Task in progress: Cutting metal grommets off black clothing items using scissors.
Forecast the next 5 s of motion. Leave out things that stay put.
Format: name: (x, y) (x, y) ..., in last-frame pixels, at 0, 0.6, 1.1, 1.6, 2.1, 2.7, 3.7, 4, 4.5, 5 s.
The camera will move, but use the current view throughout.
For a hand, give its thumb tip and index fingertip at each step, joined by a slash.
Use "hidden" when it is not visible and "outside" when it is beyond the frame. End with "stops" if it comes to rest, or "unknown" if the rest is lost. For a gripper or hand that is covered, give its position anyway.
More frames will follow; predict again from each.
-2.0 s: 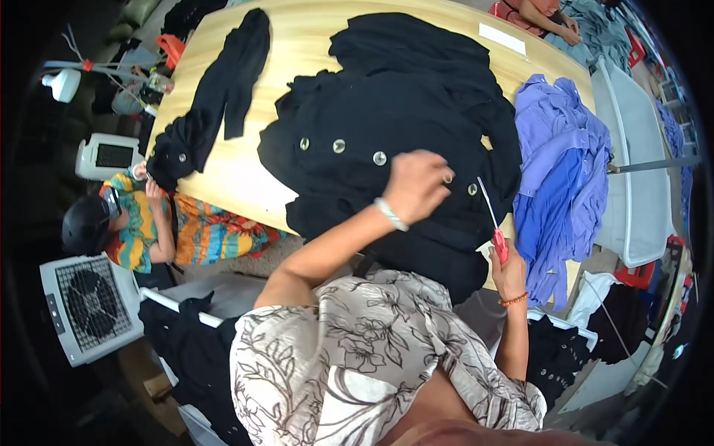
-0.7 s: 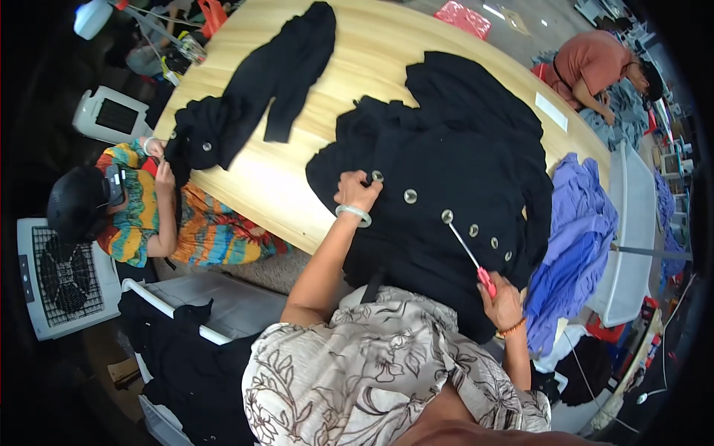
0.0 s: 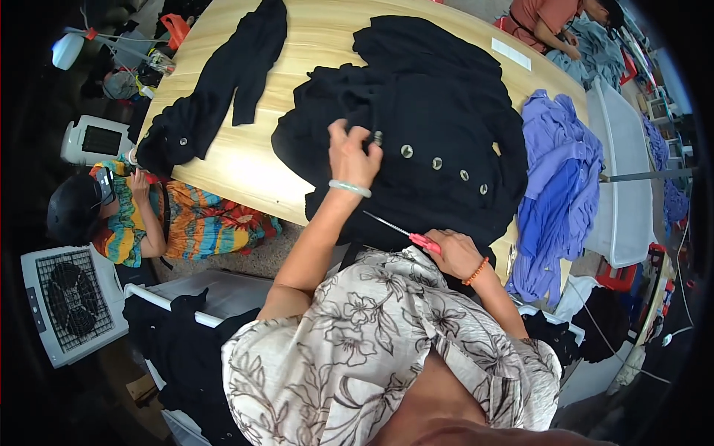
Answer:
red-handled tool with long metal tip: (418, 240) hidden hidden (554, 260) (443, 124) (530, 179) (419, 150) (385, 142) (531, 112) (515, 119)
black buttoned cardigan: (418, 145) (478, 184) (435, 243) (414, 228) (402, 209) stops
black buttoned cardigan: hidden hidden (382, 133) (382, 133) (382, 133) (398, 146) (401, 152) (373, 123) (397, 98) (405, 130)
left hand: (369, 143)/(362, 133) (479, 228)/(474, 142) (280, 220)/(278, 206) (290, 214)/(291, 205) (340, 131)/(325, 112) (309, 156)/(305, 137) (326, 133)/(319, 129) (348, 121)/(339, 125) (250, 49)/(267, 42) (302, 81)/(306, 84)
right hand: (428, 248)/(429, 239) (422, 215)/(423, 204) (482, 322)/(482, 311) (549, 272)/(552, 272) (441, 149)/(456, 145) (525, 193)/(525, 189) (423, 168)/(435, 168) (382, 171)/(402, 158) (521, 145)/(529, 129) (520, 154)/(530, 148)

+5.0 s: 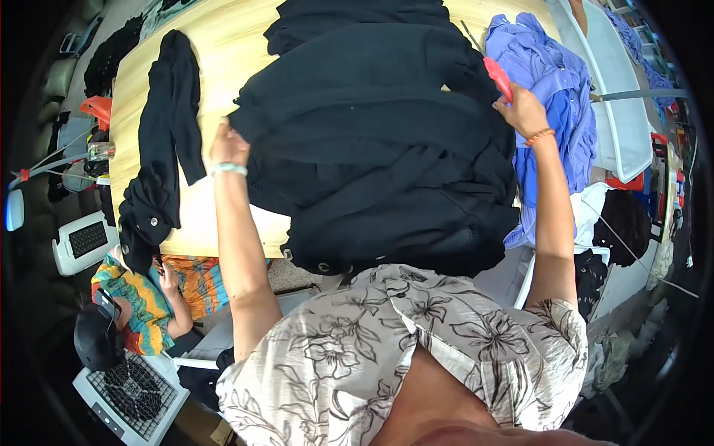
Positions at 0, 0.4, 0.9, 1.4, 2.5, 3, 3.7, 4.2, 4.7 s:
red-handled tool with long metal tip: (494, 71) (479, 101) (469, 89) (490, 103) (505, 169) (504, 162) (495, 153) (416, 128) (451, 132)
black buttoned cardigan: (374, 117) (388, 120) (386, 126) (374, 135) (376, 123) stops
left hand: (247, 105)/(253, 105) (288, 100)/(276, 87) (280, 110)/(278, 101) (267, 130)/(263, 125) (466, 172)/(474, 144) (468, 172)/(475, 144) (421, 135)/(414, 101) (407, 150)/(395, 116) (410, 151)/(399, 117)
right hand: (509, 111)/(518, 100) (478, 120)/(485, 117) (474, 110)/(482, 105) (495, 123)/(507, 125) (510, 188)/(517, 173) (506, 180)/(514, 165) (496, 168)/(498, 151) (431, 147)/(433, 128) (463, 152)/(467, 132)

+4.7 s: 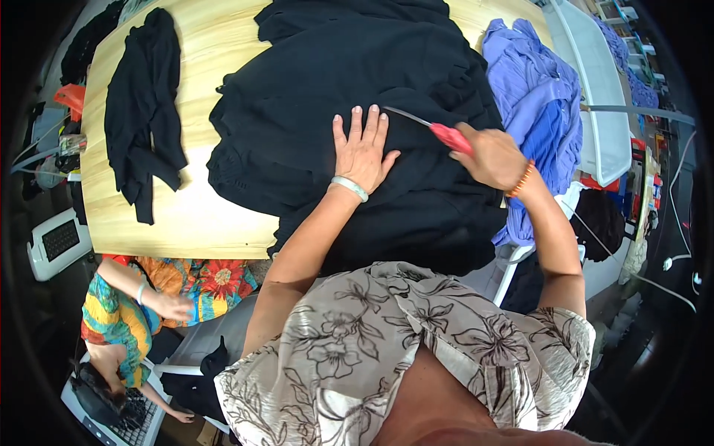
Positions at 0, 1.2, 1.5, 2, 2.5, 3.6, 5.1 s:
red-handled tool with long metal tip: (444, 134) (492, 118) (447, 62) (416, 35) (392, 54) (582, 71) (438, 203)
black buttoned cardigan: (346, 117) (346, 117) (349, 104) (354, 138) (353, 133) (394, 113) (387, 135)
left hand: (395, 151)/(385, 116) (269, 81)/(240, 75) (246, 86)/(235, 87) (365, 230)/(348, 204) (380, 115)/(377, 84) (268, 151)/(284, 135) (358, 160)/(361, 152)
right hand: (456, 156)/(461, 135) (483, 131)/(494, 140) (443, 78)/(453, 91) (404, 66)/(425, 66) (392, 77)/(407, 84) (549, 77)/(548, 84) (447, 217)/(454, 205)

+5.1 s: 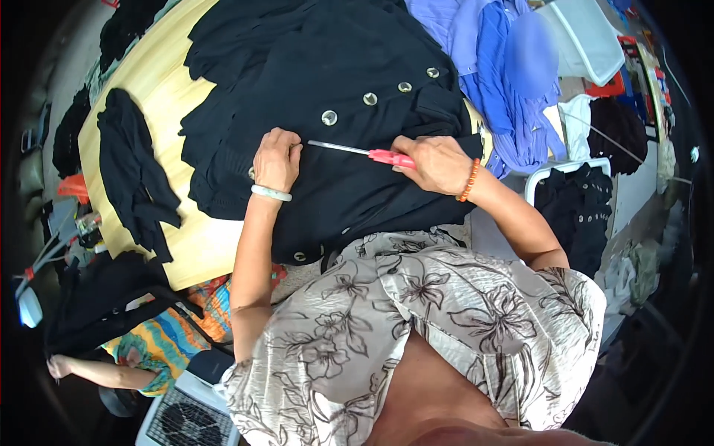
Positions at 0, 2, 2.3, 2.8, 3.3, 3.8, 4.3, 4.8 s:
red-handled tool with long metal tip: (384, 156) (474, 131) (472, 137) (486, 125) (462, 110) (494, 134) (470, 122) (458, 109)
black buttoned cardigan: (329, 111) (337, 102) (332, 102) (336, 105) (321, 108) (349, 93) (331, 95) (322, 99)
left hand: (299, 146)/(297, 138) (416, 80)/(416, 70) (411, 82)/(414, 79) (373, 124)/(374, 101) (361, 77)/(345, 61) (419, 87)/(420, 82) (404, 73)/(400, 63) (404, 81)/(403, 74)
right hand: (399, 167)/(403, 152) (481, 145)/(488, 143) (481, 152)/(488, 149) (489, 141)/(495, 135) (468, 124)/(474, 116) (494, 145)/(502, 140) (479, 136)/(482, 128) (471, 126)/(474, 123)

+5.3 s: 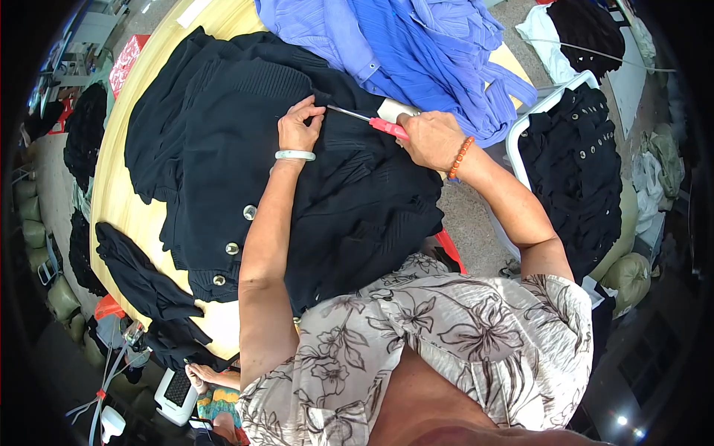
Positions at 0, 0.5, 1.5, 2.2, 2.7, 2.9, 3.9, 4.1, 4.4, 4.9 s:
red-handled tool with long metal tip: (383, 125) (412, 130) (347, 166) (351, 175) (346, 175) (356, 169) (358, 188) (351, 193) (323, 235) (378, 243)
black buttoned cardigan: (262, 162) (262, 166) (262, 166) (269, 168) (269, 172) (257, 176) (268, 183) (261, 189) (208, 218) (160, 228)
left hand: (320, 115)/(321, 107) (323, 155)/(306, 131) (266, 224)/(226, 231) (195, 246)/(190, 242) (229, 211)/(176, 205) (147, 240)/(118, 244) (236, 272)/(229, 266) (227, 280)/(220, 272) (138, 318)/(131, 300) outside/(111, 439)
right hand: (402, 140)/(409, 131) (420, 141)/(419, 127) (358, 176)/(351, 163) (359, 184)/(352, 170) (358, 184)/(350, 171) (363, 178)/(356, 165) (367, 195)/(354, 182) (363, 200)/(352, 186) (335, 234)/(324, 226) (346, 98)/(326, 76)

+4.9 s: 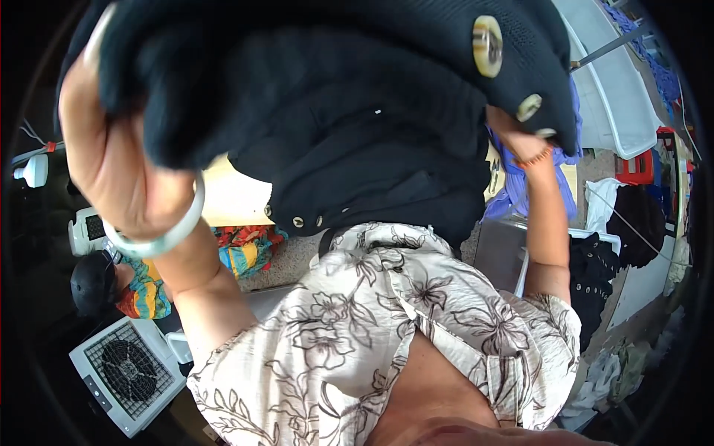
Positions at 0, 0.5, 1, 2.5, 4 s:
red-handled tool with long metal tip: (436, 198) (464, 234) (470, 86) (395, 65) (358, 104)
black buttoned cardigan: (346, 39) (372, 171) (352, 173) stops
black buttoned cardigan: hidden (312, 107) (312, 107) (333, 95) (332, 96)
left hand: (82, 97)/(116, 34) (251, 216)/(248, 207) (268, 156)/(256, 171) (264, 98)/(256, 81) (268, 110)/(267, 101)
right hand: (490, 101)/(489, 82) (486, 238)/(477, 222) (463, 103)/(479, 106) (395, 88)/(404, 77) (368, 112)/(365, 96)

